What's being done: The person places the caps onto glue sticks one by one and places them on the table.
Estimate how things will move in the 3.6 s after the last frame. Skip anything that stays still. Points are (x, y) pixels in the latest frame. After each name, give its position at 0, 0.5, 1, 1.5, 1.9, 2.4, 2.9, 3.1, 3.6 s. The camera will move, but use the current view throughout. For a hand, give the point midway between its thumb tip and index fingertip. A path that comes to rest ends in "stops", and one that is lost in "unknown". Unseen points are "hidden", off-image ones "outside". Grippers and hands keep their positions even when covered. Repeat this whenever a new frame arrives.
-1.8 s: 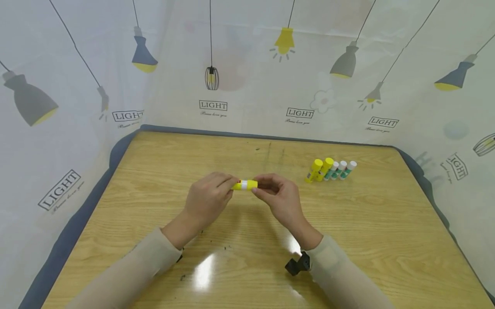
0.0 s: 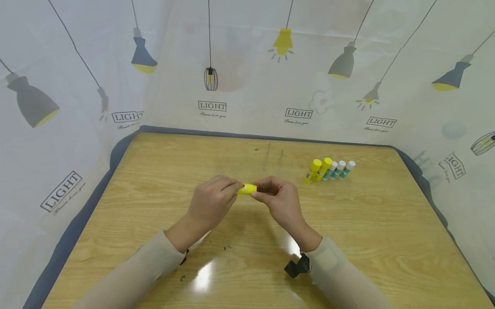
yellow glue stick: (238, 191) (240, 192) (243, 194) (248, 190) (256, 186) (270, 182) (291, 178) (295, 177) (300, 176)
yellow glue stick cap: (251, 189) (254, 189) (256, 191) (265, 186) (273, 182) (286, 177) (302, 171) (303, 169) hidden
right hand: (253, 188) (255, 189) (256, 189) (265, 184) (273, 179) (285, 175) (297, 169) (300, 169) (302, 167)

